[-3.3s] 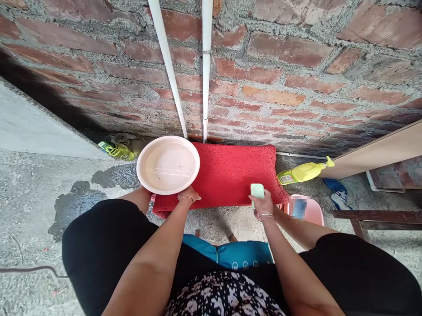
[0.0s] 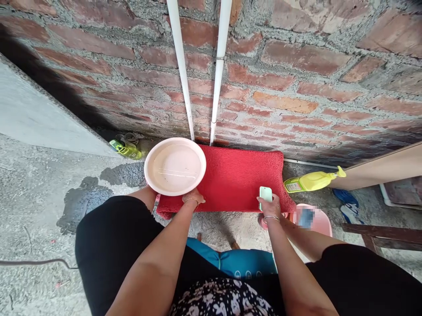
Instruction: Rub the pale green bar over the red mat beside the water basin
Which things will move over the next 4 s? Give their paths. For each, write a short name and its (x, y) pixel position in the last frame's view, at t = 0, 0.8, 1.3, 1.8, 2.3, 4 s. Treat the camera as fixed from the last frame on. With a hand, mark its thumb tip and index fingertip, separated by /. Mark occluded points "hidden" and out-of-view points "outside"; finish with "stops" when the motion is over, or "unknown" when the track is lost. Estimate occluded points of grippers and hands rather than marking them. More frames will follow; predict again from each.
pale green bar: (266, 196) (244, 197) (230, 198) (212, 199) (222, 197) (213, 168)
left hand: (205, 202)/(197, 189) (205, 200)/(196, 187) (202, 202)/(196, 191) (186, 200)/(181, 197) (197, 196)/(183, 191) unknown

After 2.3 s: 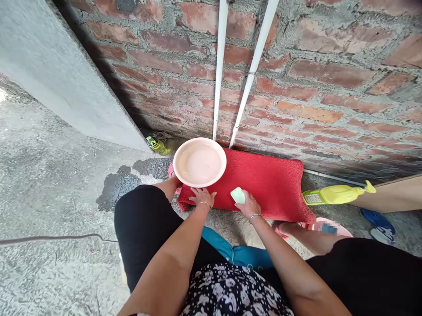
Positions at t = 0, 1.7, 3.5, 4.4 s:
pale green bar: (238, 196) (232, 168) (244, 157) (247, 151)
right hand: (236, 203)/(241, 190) (229, 173)/(234, 167) (242, 163)/(247, 158) (245, 157)/(249, 151)

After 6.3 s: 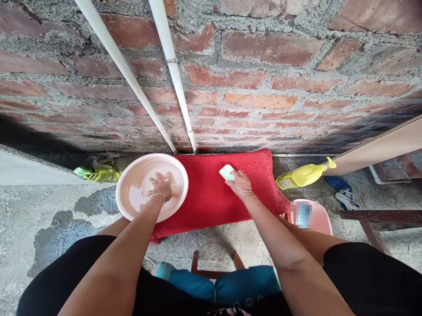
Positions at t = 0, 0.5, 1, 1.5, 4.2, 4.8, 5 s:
pale green bar: (228, 173) (235, 179) (264, 185) (227, 192) hidden hidden (266, 231)
left hand: (177, 193)/(169, 172) (176, 193)/(169, 173) (177, 193)/(169, 172) (178, 192)/(169, 172) (184, 201)/(183, 191) stops
right hand: (227, 183)/(230, 175) (233, 188)/(238, 181) (260, 191)/(266, 186) (228, 201)/(230, 193) unknown

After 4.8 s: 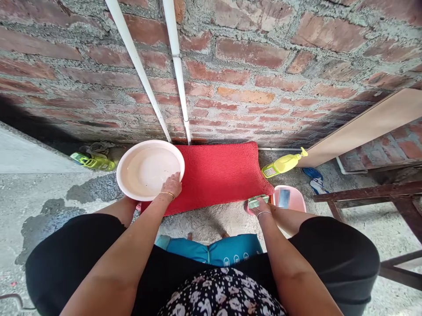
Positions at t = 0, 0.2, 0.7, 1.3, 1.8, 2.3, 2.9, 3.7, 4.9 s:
pale green bar: hidden (251, 210) (254, 194) (209, 201) (199, 209) (241, 200) (181, 202) (183, 198) (212, 170)
left hand: (180, 182)/(179, 174) (180, 183)/(179, 174) (180, 183)/(179, 174) (180, 183)/(180, 175) (180, 182)/(180, 174) (180, 182)/(180, 174) (180, 183)/(181, 175) (187, 178)/(180, 175) (166, 178)/(168, 169)

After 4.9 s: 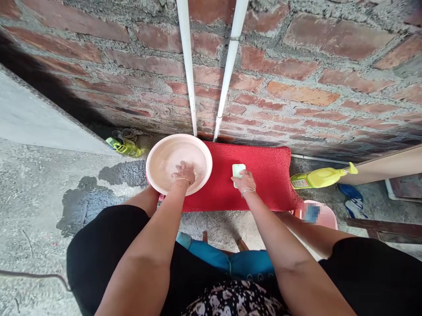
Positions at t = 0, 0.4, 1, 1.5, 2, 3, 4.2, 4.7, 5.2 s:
pale green bar: (239, 173) (268, 179) (260, 180) (236, 167) (258, 167) (249, 163) (227, 149) (237, 146) (289, 161)
left hand: (191, 174)/(193, 165) (195, 179)/(194, 167) (195, 179)/(189, 160) (197, 174)/(186, 157) stops
right hand: (232, 178)/(239, 174) (261, 181)/(268, 180) (256, 188)/(261, 182) (232, 175)/(237, 169) (254, 174)/(259, 169) (242, 168)/(249, 165) (222, 157)/(227, 152) (237, 155)/(239, 149) (279, 165)/(286, 164)

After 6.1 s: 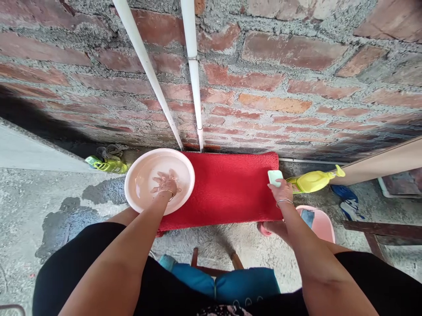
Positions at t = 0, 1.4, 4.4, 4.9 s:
pale green bar: (276, 179) (225, 205) (245, 202) (241, 206)
right hand: (268, 184)/(274, 180) (221, 207)/(223, 197) unknown

